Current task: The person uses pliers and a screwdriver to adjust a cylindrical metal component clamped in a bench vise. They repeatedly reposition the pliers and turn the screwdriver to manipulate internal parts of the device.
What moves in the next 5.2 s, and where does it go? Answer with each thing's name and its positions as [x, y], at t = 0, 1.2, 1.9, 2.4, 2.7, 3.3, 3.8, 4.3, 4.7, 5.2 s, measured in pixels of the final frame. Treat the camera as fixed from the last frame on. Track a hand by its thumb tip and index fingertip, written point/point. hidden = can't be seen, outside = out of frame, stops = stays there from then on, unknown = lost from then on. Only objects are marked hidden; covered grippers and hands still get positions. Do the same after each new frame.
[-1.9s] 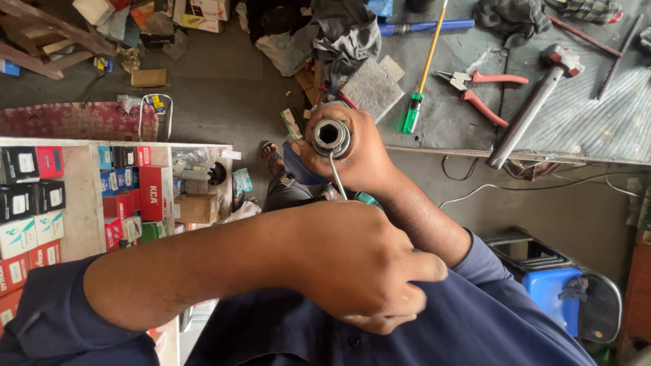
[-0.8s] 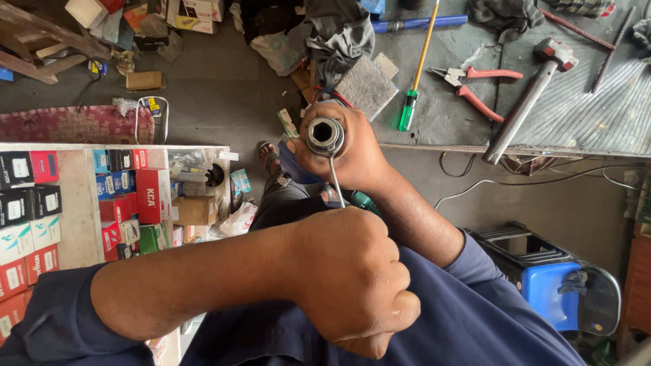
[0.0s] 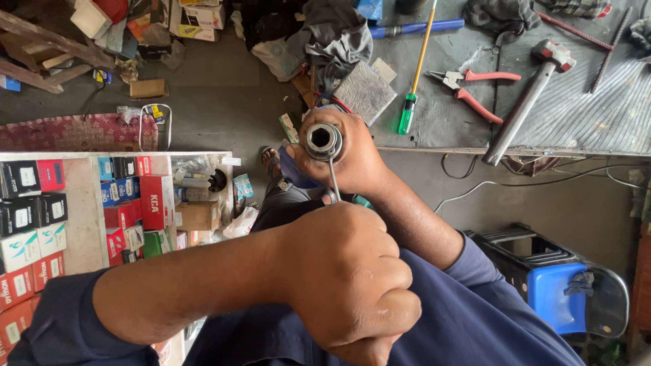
left hand: [394, 336]/[368, 305] [383, 336]/[368, 290] [446, 317]/[392, 288] [425, 302]/[378, 279] [415, 296]/[368, 275] [409, 288]/[367, 268] [409, 286]/[367, 268] [408, 281]/[363, 268] [408, 281]/[369, 269] [406, 288]/[373, 270]
right hand: [292, 155]/[309, 141] [295, 155]/[311, 143] [293, 152]/[309, 139] [293, 154]/[310, 141] [294, 155]/[312, 143] [294, 156]/[312, 145] [294, 171]/[307, 133] [432, 123]/[447, 103] [458, 110]/[474, 81] [415, 159]/[428, 144]

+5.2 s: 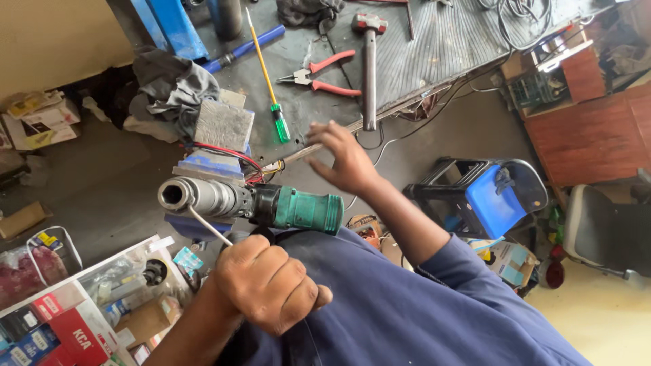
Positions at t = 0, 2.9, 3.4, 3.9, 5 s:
green-handled screwdriver with bare steel shaft: [224, 239] [228, 225] [225, 227] stops
yellow-handled long-nose pliers: hidden hidden [362, 104] [355, 97] [266, 100]
left hand: [327, 282]/[295, 283] [337, 252]/[292, 277] [332, 259]/[289, 282] [335, 255]/[294, 275] [331, 252]/[289, 278]

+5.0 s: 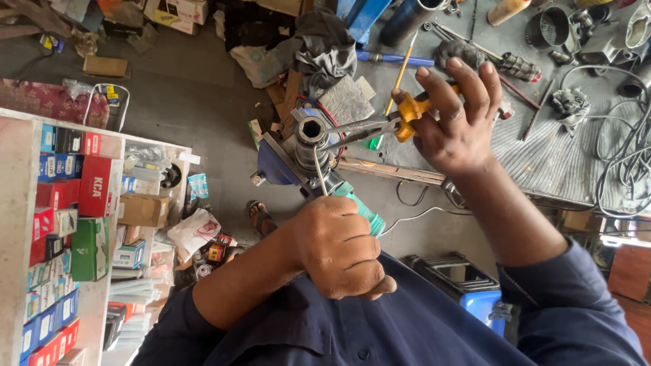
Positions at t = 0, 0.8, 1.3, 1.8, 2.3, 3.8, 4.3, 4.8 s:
yellow-handled long-nose pliers: [405, 117] [403, 113] [397, 113] [395, 115] [397, 116] [418, 159] [415, 145] [396, 120]
right hand: [408, 103]/[419, 105] [397, 98]/[412, 97] [394, 98]/[404, 103] [391, 98]/[402, 101] [406, 114]/[423, 110] [493, 177]/[511, 185] [494, 154]/[521, 166] [493, 110]/[517, 92]

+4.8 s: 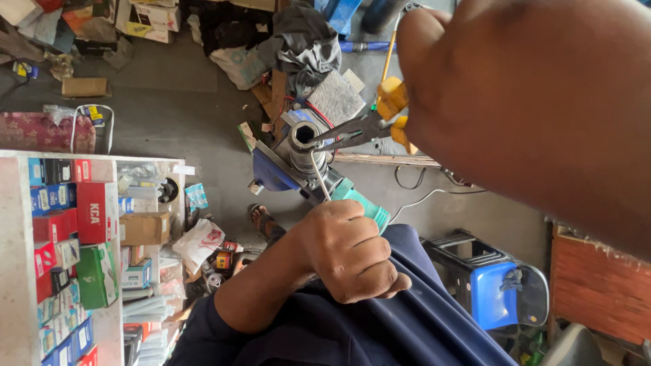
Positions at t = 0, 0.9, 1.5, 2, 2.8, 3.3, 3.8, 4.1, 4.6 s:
green-handled screwdriver with bare steel shaft: [327, 194] [319, 194] [310, 198] [300, 196] [317, 197] stops
yellow-handled long-nose pliers: [392, 115] [381, 113] [388, 109] [388, 112] [400, 150] [399, 110] [394, 104] [413, 113] [421, 105]
left hand: [409, 267]/[359, 269] [407, 282]/[364, 274] [376, 293]/[330, 286] [345, 295]/[308, 287] [370, 298]/[332, 285] [373, 285]/[328, 281] [380, 285]/[329, 281] [376, 278]/[328, 279] [378, 280]/[327, 279]
right hand: [492, 93]/[516, 73] [507, 96]/[494, 50] [502, 79]/[506, 58] [495, 103]/[503, 90] [397, 164]/[405, 154] [395, 111]/[413, 106] [405, 99]/[410, 94] [422, 121]/[433, 109] [433, 115]/[447, 99]

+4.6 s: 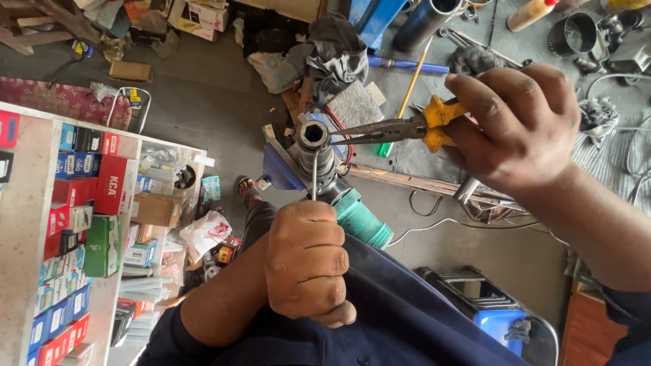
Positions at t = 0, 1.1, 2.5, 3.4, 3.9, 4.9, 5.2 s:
green-handled screwdriver with bare steel shaft: [313, 193] [313, 193] [310, 192] [308, 173] [211, 239] [176, 251] [110, 150]
yellow-handled long-nose pliers: [434, 124] [434, 111] [422, 99] [417, 105] [420, 110] [420, 133] [413, 150]
left hand: [360, 291]/[310, 281] [367, 297]/[316, 281] [347, 302]/[306, 283] [190, 159]/[203, 206] [104, 207]/[116, 263] [155, 231]/[164, 255] outside/[68, 143]
right hand: [446, 136]/[462, 120] [458, 101]/[463, 93] [456, 61]/[464, 59] [452, 87]/[443, 70] [442, 118]/[440, 81] [446, 130]/[453, 115] [426, 167]/[437, 139]

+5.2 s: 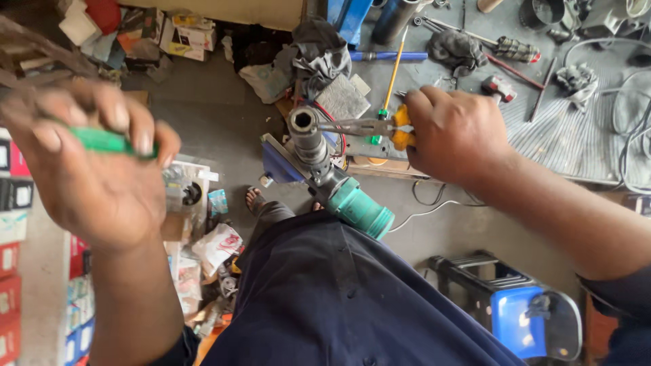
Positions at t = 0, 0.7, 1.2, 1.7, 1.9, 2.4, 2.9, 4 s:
green-handled screwdriver with bare steel shaft: [127, 145] outside outside [282, 8] outside [268, 53] hidden [179, 70]
yellow-handled long-nose pliers: [399, 127] [397, 156] [398, 153] [395, 153] [395, 152] [395, 148] [394, 140] [392, 164]
left hand: [38, 144]/[92, 143] outside [323, 0]/[288, 40] outside/[267, 61] outside/[251, 59] [235, 49]/[222, 60] outside/[299, 4] outside/[88, 20]
right hand: [414, 141]/[419, 113] [418, 159]/[422, 140] [419, 158]/[421, 138] [417, 155]/[422, 136] [418, 154]/[423, 136] [417, 144]/[421, 130] [404, 128]/[421, 122] [408, 183]/[405, 151]

